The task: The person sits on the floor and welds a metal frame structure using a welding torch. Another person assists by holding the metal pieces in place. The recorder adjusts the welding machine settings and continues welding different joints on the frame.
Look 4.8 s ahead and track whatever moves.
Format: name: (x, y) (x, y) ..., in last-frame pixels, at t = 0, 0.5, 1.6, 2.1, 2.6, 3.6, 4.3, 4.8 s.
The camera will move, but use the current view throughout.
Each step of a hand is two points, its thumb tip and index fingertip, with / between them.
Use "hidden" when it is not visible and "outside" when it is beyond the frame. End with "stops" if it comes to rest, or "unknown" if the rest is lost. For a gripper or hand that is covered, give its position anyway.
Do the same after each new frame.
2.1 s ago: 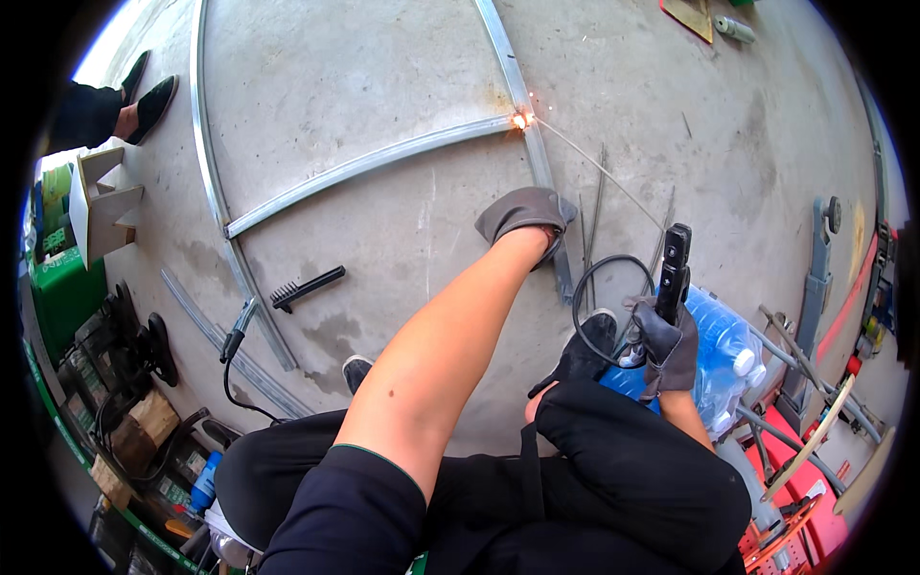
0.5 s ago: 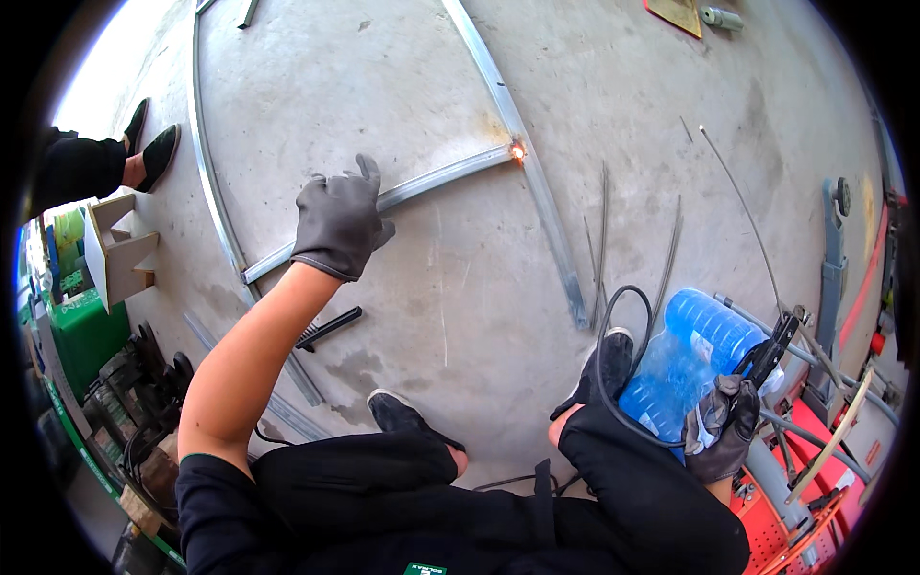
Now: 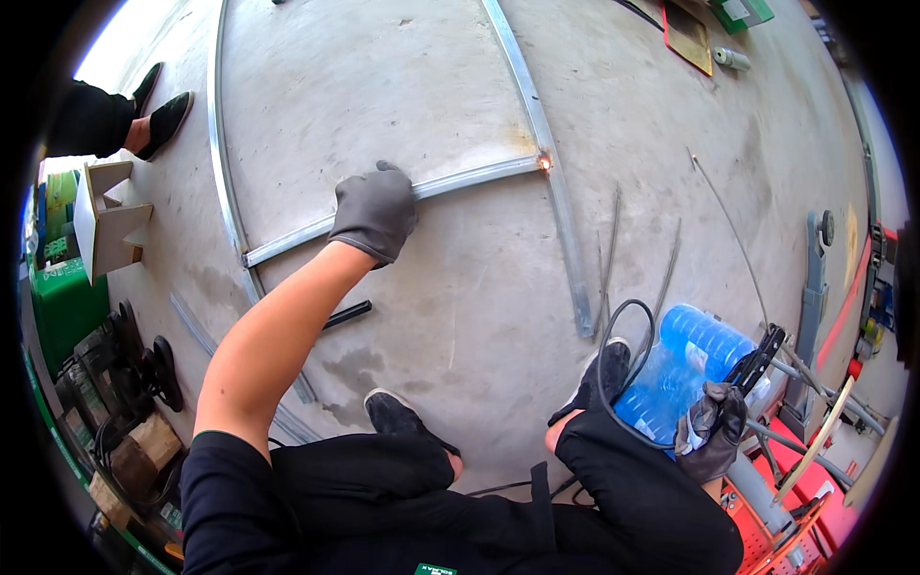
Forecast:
black welding electrode holder with rod: (756, 365) (746, 347) (813, 340) (787, 329) (787, 314) (884, 337) hidden hidden
left hand: (399, 208)/(381, 173) (394, 382)/(381, 368) (315, 372)/(302, 384) (308, 374)/(295, 383) (315, 374)/(305, 381) (349, 512)/(346, 502) outside outside
right hand: (734, 390)/(716, 389) (689, 355)/(685, 344) (765, 395)/(778, 363) (773, 361)/(746, 362) (770, 352)/(750, 346) (857, 409)/(848, 380) outside (819, 534)/(798, 544)

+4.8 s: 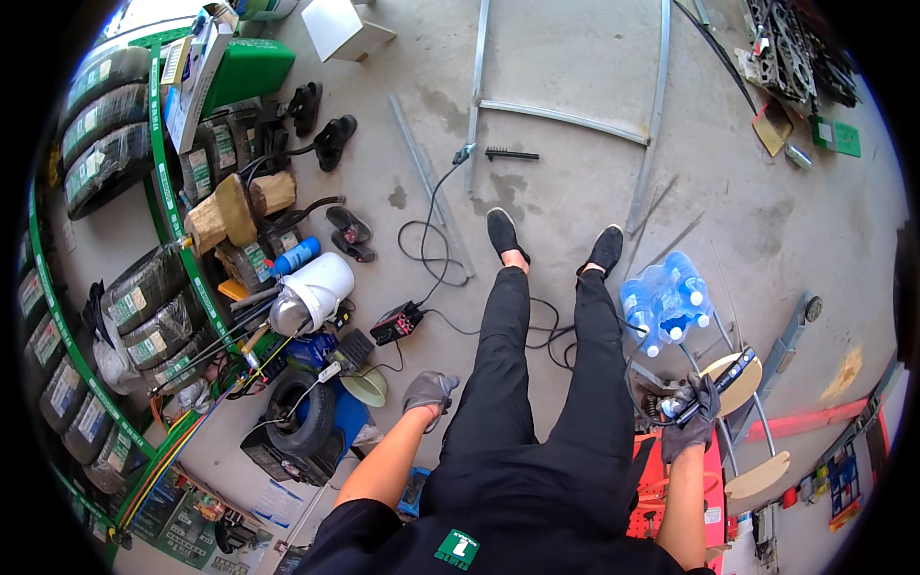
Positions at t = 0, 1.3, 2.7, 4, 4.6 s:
black welding electrode holder with rod: (727, 377) hidden (690, 365) (679, 350) (665, 372)
galvanized steel crossbar: (450, 223) (516, 231) (550, 206) (552, 204) (536, 227)
left hand: (458, 378)/(451, 390) (547, 235)/(549, 251) (585, 205)/(589, 217) (585, 205)/(590, 223) (445, 363)/(441, 377)
right hand: (705, 376)/(691, 375) (719, 385)/(708, 386) (683, 378)/(670, 380) (666, 370)/(654, 370) (645, 386)/(636, 385)

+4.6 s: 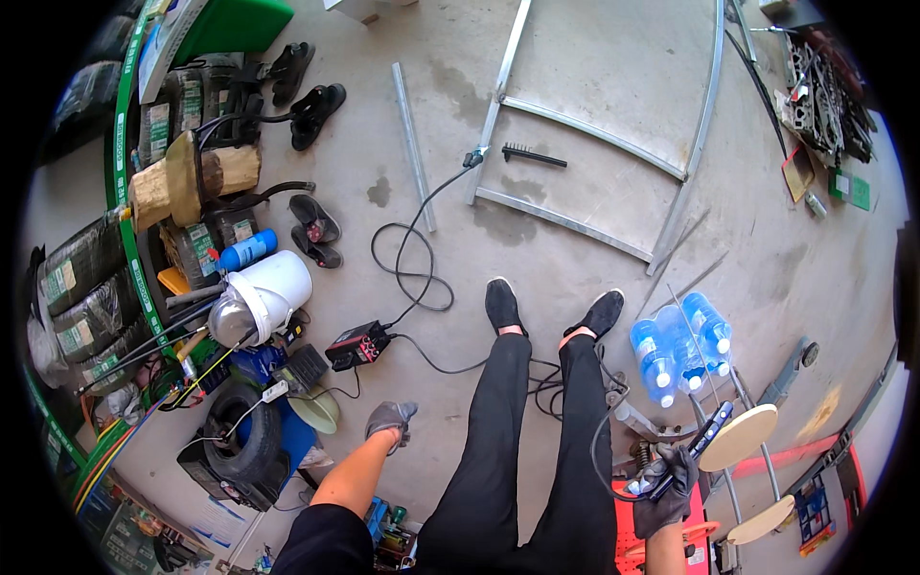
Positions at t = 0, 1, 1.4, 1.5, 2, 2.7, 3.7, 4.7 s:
black welding electrode holder with rod: (706, 434) (738, 483) (757, 435) (758, 432) (759, 433) (770, 465) (801, 393) (813, 320)
left hand: (418, 406)/(412, 421) (416, 495)/(423, 505) (408, 526)/(416, 530) (409, 535)/(413, 538) (408, 545)/(408, 552) (371, 462)/(383, 476) (394, 460)/(405, 464) (401, 524)/(424, 535)
right hand: (682, 450)/(671, 448) (708, 479)/(697, 483) (728, 441)/(717, 449) (730, 436)/(720, 445) (732, 439)/(723, 447) (736, 477)/(722, 483) (773, 400)/(763, 415) (792, 325)/(782, 346)

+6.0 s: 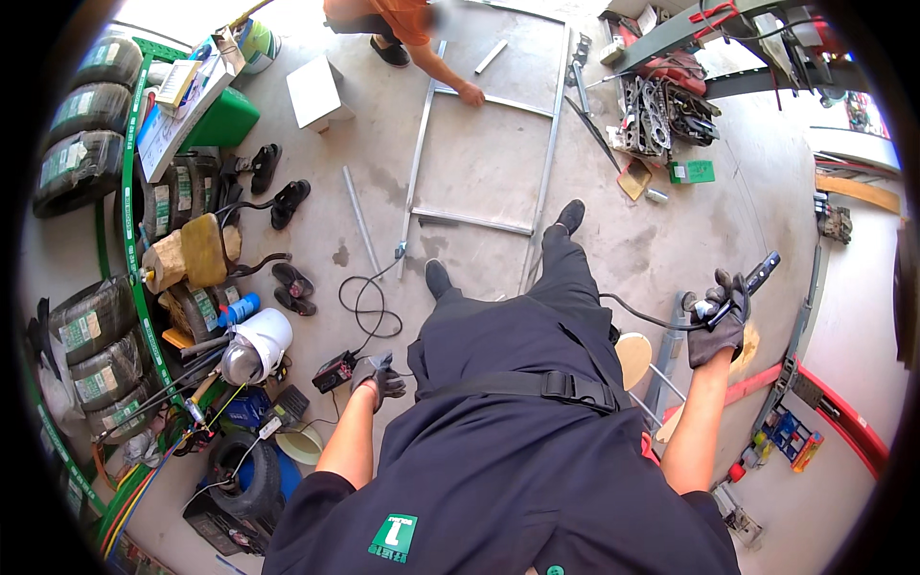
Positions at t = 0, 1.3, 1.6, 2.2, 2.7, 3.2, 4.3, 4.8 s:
black welding electrode holder with rod: (753, 280) (644, 152) (608, 146) (622, 139) stops
left hand: (388, 351)/(396, 369) (453, 132)/(438, 138) (514, 130)/(512, 112) (511, 151)/(506, 146) (509, 106)/(515, 94) (501, 105)/(505, 97) (508, 106)/(512, 98) (509, 105)/(513, 99)
right hand: (738, 274)/(720, 274) (626, 155)/(619, 161) (590, 148)/(581, 152) (611, 143)/(602, 150) (608, 139)/(602, 145) stops

